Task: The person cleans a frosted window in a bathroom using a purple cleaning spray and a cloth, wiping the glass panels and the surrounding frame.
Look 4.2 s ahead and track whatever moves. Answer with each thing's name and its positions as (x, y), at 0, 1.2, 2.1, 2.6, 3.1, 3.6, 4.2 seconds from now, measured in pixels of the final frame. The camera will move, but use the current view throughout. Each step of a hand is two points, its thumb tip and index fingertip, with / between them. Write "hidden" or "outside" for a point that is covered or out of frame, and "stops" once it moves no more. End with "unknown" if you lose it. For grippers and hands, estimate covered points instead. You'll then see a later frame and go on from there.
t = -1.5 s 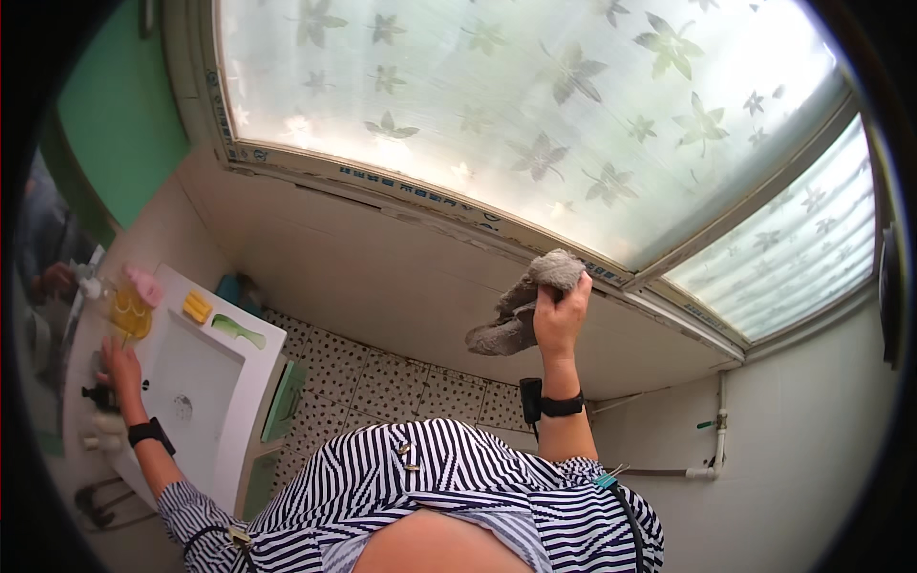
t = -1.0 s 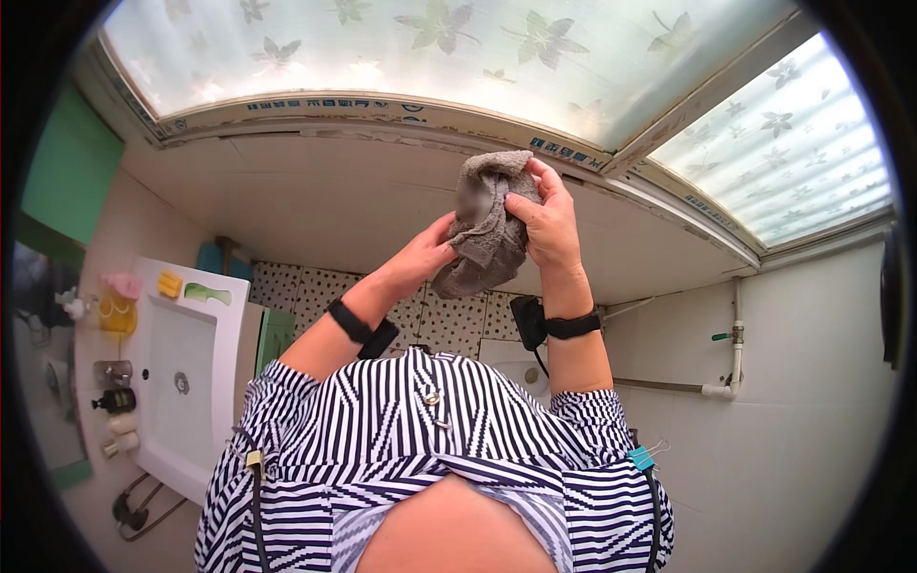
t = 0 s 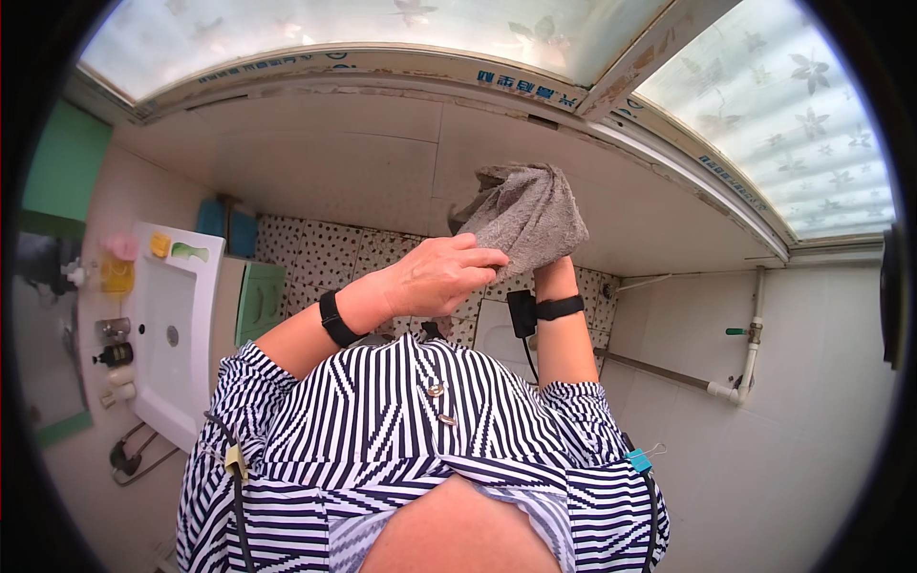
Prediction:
gray cleaning cloth: (526, 215) (480, 239) (630, 237) (707, 95) (793, 212) (803, 175) (811, 121)
left hand: (469, 283)/(490, 276) (458, 199)/(481, 205) (621, 168)/(631, 139) (693, 94)/(711, 61) (685, 91)/(720, 70) (677, 80)/(709, 61) unknown
right hand: (544, 190)/(524, 174) (551, 229)/(541, 228) (662, 254)/(650, 221) (705, 108)/(714, 91) (805, 216)/(804, 218) (807, 163)/(822, 183) (796, 124)/(816, 116)

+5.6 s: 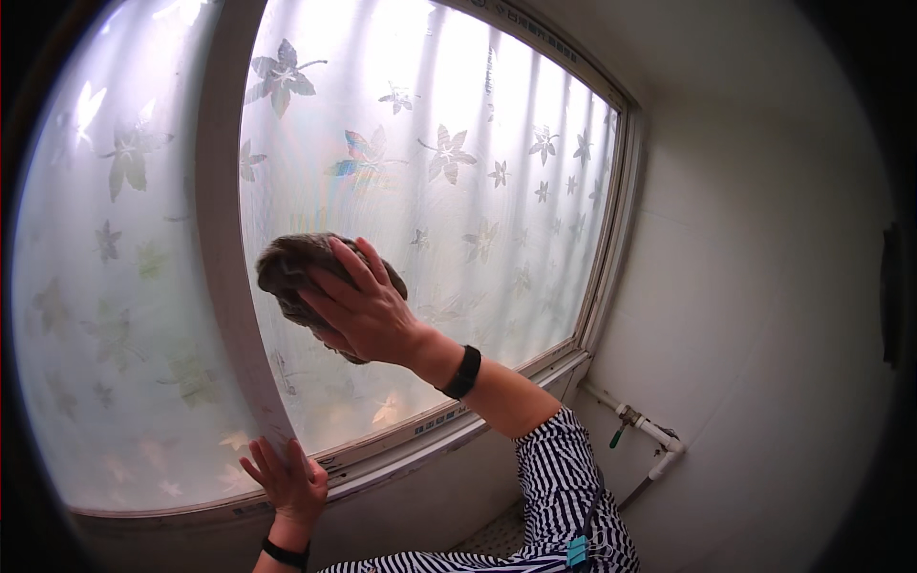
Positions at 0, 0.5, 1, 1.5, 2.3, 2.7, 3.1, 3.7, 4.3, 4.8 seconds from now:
gray cleaning cloth: (318, 286) (530, 109) (603, 184) (552, 357) (363, 466) (432, 443) (493, 437) (433, 498) (419, 504) (482, 444)
frosted leaf-patterned sliding window panel: (129, 272) (129, 272) (129, 272) (129, 272) (129, 272) (129, 272) (208, 479) (195, 498) (186, 477) (228, 453)
left hand: (307, 468)/(291, 439) (316, 456)/(307, 432) (324, 443)/(313, 424) (315, 472)/(300, 458) (336, 486)/(325, 463) (347, 477)/(329, 458) (327, 486)/(300, 471) (336, 504)/(302, 493) (345, 499)/(314, 489) (338, 471)/(309, 462)
right hand: (319, 329)/(306, 292) (516, 86)/(529, 59) (605, 164)/(610, 159) (561, 333)/(564, 344) (362, 477)/(350, 467) (430, 442)/(425, 430) (502, 411)/(503, 402) (440, 472)/(436, 458) (426, 483)/(425, 467) (493, 418)/(491, 407)

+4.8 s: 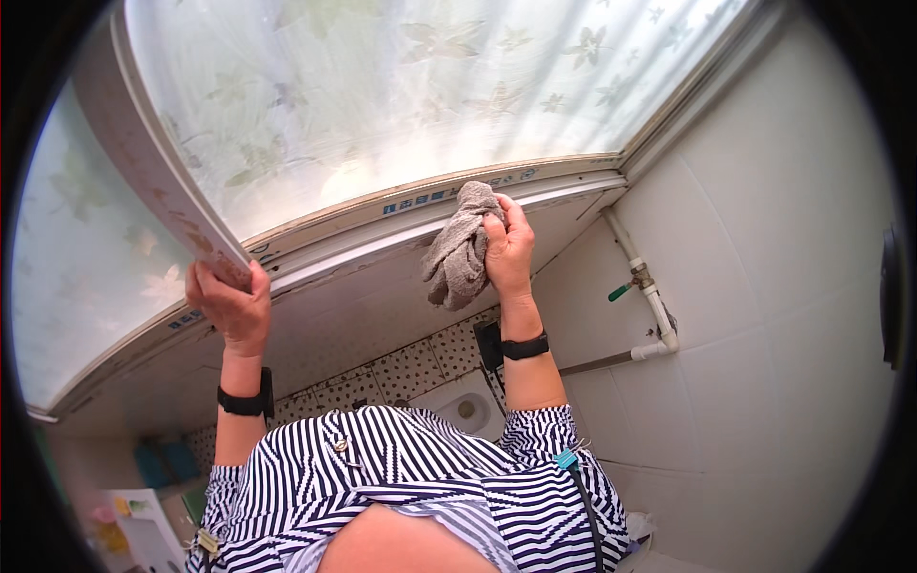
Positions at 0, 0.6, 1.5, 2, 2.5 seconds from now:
gray cleaning cloth: (463, 246) (608, 179) (598, 196) (518, 204) (419, 238)
frosted leaf-patterned sliding window panel: (415, 86) (415, 86) (492, 75) (415, 89) (311, 112)
left hand: (252, 262)/(202, 256) (247, 246)/(206, 242) (234, 278)/(188, 287) (256, 246)/(214, 244) (252, 245)/(210, 237)
right hand: (490, 213)/(492, 196) (629, 148)/(630, 145) (609, 165)/(618, 154) (527, 171)/(549, 152) (420, 208)/(451, 166)

